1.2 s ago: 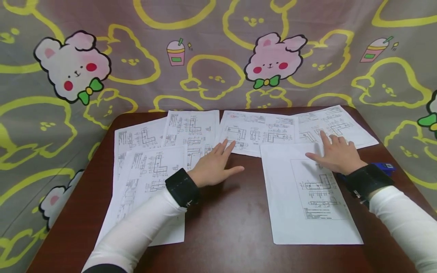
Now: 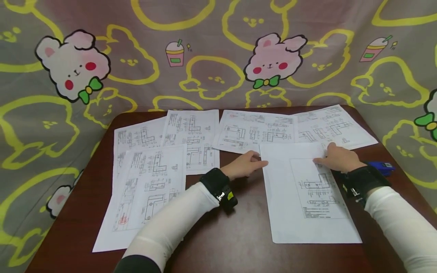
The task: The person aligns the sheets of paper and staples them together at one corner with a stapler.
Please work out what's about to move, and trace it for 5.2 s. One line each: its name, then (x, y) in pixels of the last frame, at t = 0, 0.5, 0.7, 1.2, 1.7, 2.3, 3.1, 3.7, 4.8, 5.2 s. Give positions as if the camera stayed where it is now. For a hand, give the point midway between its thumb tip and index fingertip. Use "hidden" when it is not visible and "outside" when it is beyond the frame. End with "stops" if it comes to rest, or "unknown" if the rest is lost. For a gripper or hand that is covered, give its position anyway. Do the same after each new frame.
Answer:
white paper sheet with small technical drawing: (305, 187) (304, 188) (307, 189) (308, 190) (298, 189) (281, 187) (261, 184) (252, 185) (247, 187) (246, 187)
left hand: (252, 158) (251, 152) (250, 153) (257, 166) (249, 166) (236, 165) (219, 163) (209, 164) (204, 168) (204, 165)
right hand: (309, 157) (307, 158) (307, 161) (307, 161) (305, 162) (294, 162) (276, 159) (266, 160) (260, 160) (261, 160)

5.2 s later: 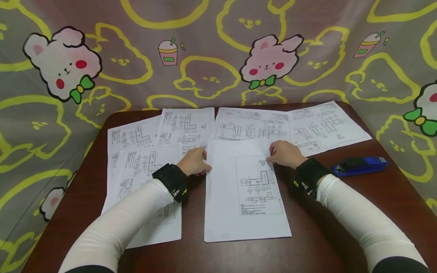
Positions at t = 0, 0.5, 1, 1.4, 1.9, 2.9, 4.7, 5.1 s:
white technical drawing sheet with red stamp: (143, 190) (143, 190) (143, 190) (143, 190) (143, 190) (143, 190) (149, 191) (153, 187)
left hand: (200, 164) (200, 162) (194, 160) (167, 167) (139, 173) (112, 176) (121, 175) (125, 173)
right hand: (257, 158) (258, 157) (257, 155) (247, 155) (221, 161) (173, 168) (172, 168) (174, 171)

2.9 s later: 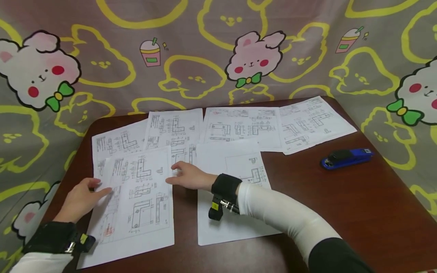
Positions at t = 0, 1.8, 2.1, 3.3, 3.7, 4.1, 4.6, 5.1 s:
white technical drawing sheet with red stamp: (133, 201) (137, 198) (141, 194) (193, 184) (208, 179) (223, 181) (234, 182) (236, 186)
left hand: (98, 184) (107, 183) (111, 180) (153, 173) (166, 169) (180, 167) (190, 168) (192, 175)
right hand: (162, 172) (161, 172) (163, 176) (210, 163) (225, 161) (239, 163) (249, 167) (252, 170)

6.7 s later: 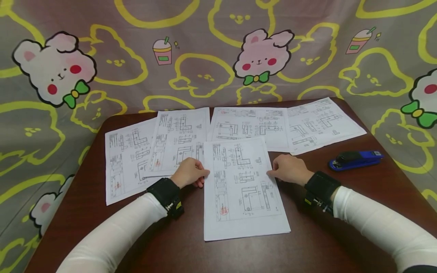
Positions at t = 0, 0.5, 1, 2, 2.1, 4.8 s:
left hand: (198, 173) (194, 172) (146, 161) (108, 170) (109, 169) unknown
right hand: (261, 173) (258, 172) (249, 168) (198, 152) (196, 152) (159, 152)

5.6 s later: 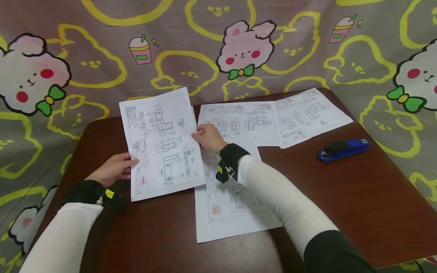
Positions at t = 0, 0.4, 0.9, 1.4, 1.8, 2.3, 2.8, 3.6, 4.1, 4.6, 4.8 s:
white technical drawing sheet with red stamp: (162, 144) (178, 142) (204, 151) (221, 160) (227, 165) (230, 177) (231, 183) stops
left hand: (136, 156) (149, 152) (167, 159) (179, 168) (184, 174) (185, 185) (185, 190) (187, 192) stops
right hand: (185, 135) (199, 132) (223, 142) (238, 150) (244, 156) (245, 166) (246, 170) (249, 171) stops

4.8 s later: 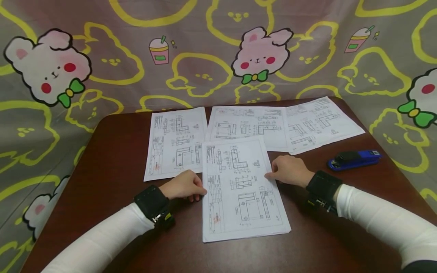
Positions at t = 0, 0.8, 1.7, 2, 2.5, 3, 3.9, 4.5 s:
left hand: (196, 192) (184, 169) (158, 148) (151, 144) (147, 145) (147, 147) (149, 147) (143, 147)
right hand: (259, 176) (249, 167) (221, 145) (211, 140) (200, 135) (197, 133) (190, 135) (189, 134)

